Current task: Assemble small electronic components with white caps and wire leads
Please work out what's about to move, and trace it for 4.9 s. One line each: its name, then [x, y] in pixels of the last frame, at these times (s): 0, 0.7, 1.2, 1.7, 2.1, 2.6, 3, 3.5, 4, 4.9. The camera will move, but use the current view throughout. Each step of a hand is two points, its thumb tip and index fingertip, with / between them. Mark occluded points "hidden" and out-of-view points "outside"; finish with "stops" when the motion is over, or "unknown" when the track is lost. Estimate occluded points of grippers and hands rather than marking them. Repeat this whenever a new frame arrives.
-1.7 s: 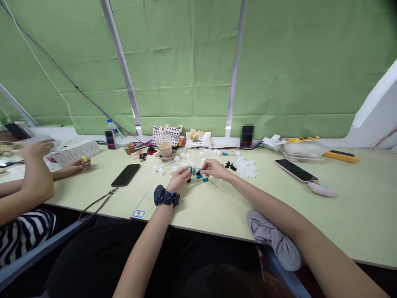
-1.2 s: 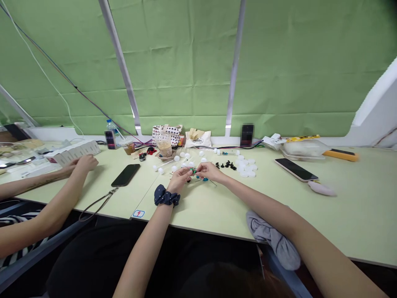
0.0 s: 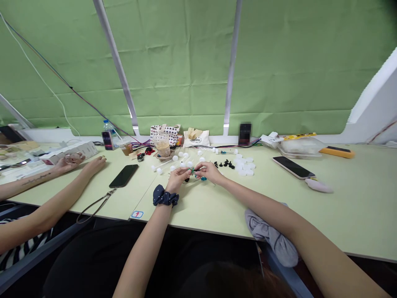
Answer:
right hand: [195, 174]/[196, 171] [196, 166]/[198, 169] stops

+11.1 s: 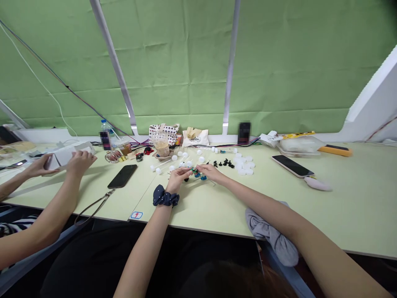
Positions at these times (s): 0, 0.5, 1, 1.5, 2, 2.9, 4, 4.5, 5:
green component with wire lead: [194, 170] [194, 170] [193, 170] [195, 171] [193, 168] hidden [208, 151] [203, 156] [198, 160]
left hand: [192, 173]/[192, 170] [192, 173]/[192, 169] [192, 172]/[192, 169] [194, 173]/[193, 172] [196, 176]/[195, 175] [196, 163]/[191, 162] [183, 160]/[184, 164] [186, 161]/[189, 166] [186, 161]/[189, 166]
right hand: [197, 168]/[196, 174] [197, 167]/[196, 173] [196, 169]/[196, 173] [196, 170]/[195, 163] [193, 179]/[190, 164] [215, 149]/[214, 152] [215, 145]/[210, 143] [210, 141]/[202, 150] [205, 143]/[202, 149]

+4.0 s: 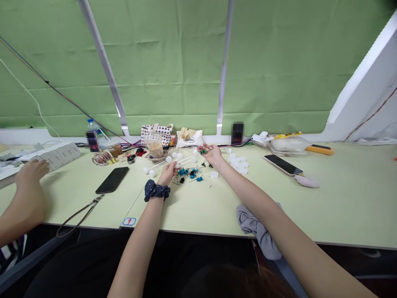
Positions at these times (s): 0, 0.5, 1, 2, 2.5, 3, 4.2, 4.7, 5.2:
green component with wire lead: [203, 152] [198, 157] [194, 161] [174, 157] [170, 158] [169, 158] [181, 161] [175, 159] [176, 159]
clear tube with white end: [185, 161] [193, 159] [192, 161] [173, 158] [170, 158] [169, 159] [181, 161] [174, 160] [176, 159]
white plastic cap: [214, 175] [214, 175] [214, 175] [214, 175] [214, 175] [214, 175] [214, 175] [214, 175] [202, 149]
left hand: [178, 161]/[179, 166] [181, 162]/[184, 168] [181, 162]/[185, 168] [167, 162]/[171, 163] [164, 163]/[168, 162] [164, 164]/[167, 162] [172, 164]/[177, 165] stops
right hand: [210, 146]/[205, 144] [205, 142]/[198, 151] [200, 144]/[198, 150] [200, 166]/[201, 164] [205, 166]/[205, 165] [201, 168]/[202, 168] [193, 151]/[195, 151] [207, 174]/[211, 168] [199, 148]/[202, 151]

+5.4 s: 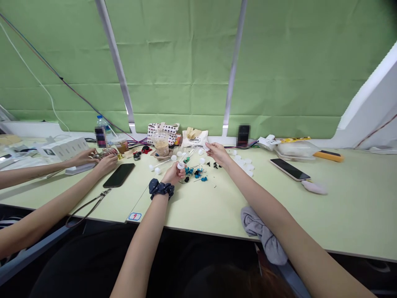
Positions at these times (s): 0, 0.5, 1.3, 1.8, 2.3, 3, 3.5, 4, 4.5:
green component with wire lead: [187, 160] [191, 161] [192, 163] [193, 164] [194, 164] [195, 165] [195, 163] [223, 151] [222, 151]
clear tube with white end: [187, 159] [192, 160] [191, 162] [192, 163] [193, 163] [193, 164] [193, 163] [223, 150] [223, 151]
white plastic cap: [207, 147] [205, 151] [204, 156] [208, 156] [206, 157] [207, 157] [206, 157] [234, 148] [234, 149]
left hand: [181, 161]/[185, 166] [183, 162]/[187, 166] [191, 166]/[190, 164] [192, 167]/[191, 166] [193, 167]/[192, 167] [192, 168]/[189, 168] [190, 166]/[186, 165] [187, 165]/[182, 161] [185, 172]/[184, 171]
right hand: [205, 143]/[210, 147] [200, 155]/[200, 151] [198, 160]/[197, 156] [198, 156]/[202, 159] [203, 156]/[205, 160] [202, 157]/[204, 161] [196, 159]/[200, 160] [226, 146]/[229, 147] unknown

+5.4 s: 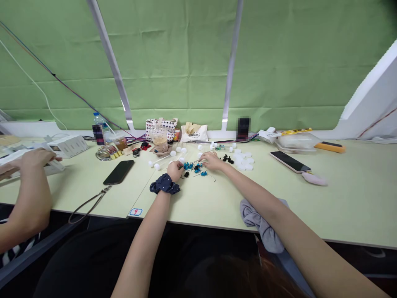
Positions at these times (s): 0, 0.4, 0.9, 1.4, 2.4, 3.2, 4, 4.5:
teal component with wire lead: [185, 166] [185, 167] [184, 165] [188, 158] [182, 159] [189, 162] [191, 164] [188, 160]
left hand: [183, 169]/[183, 167] [182, 170]/[184, 168] [190, 165]/[188, 164] [190, 161]/[188, 160] [186, 160]/[180, 160] [192, 166]/[190, 162] [193, 168]/[194, 162] [189, 160]/[190, 158]
right hand: [204, 163]/[199, 162] [201, 167]/[199, 166] [198, 161]/[195, 159] [195, 158]/[194, 159] [195, 165]/[196, 167] [193, 153]/[194, 155] [193, 156]/[194, 158] [198, 155]/[196, 155]

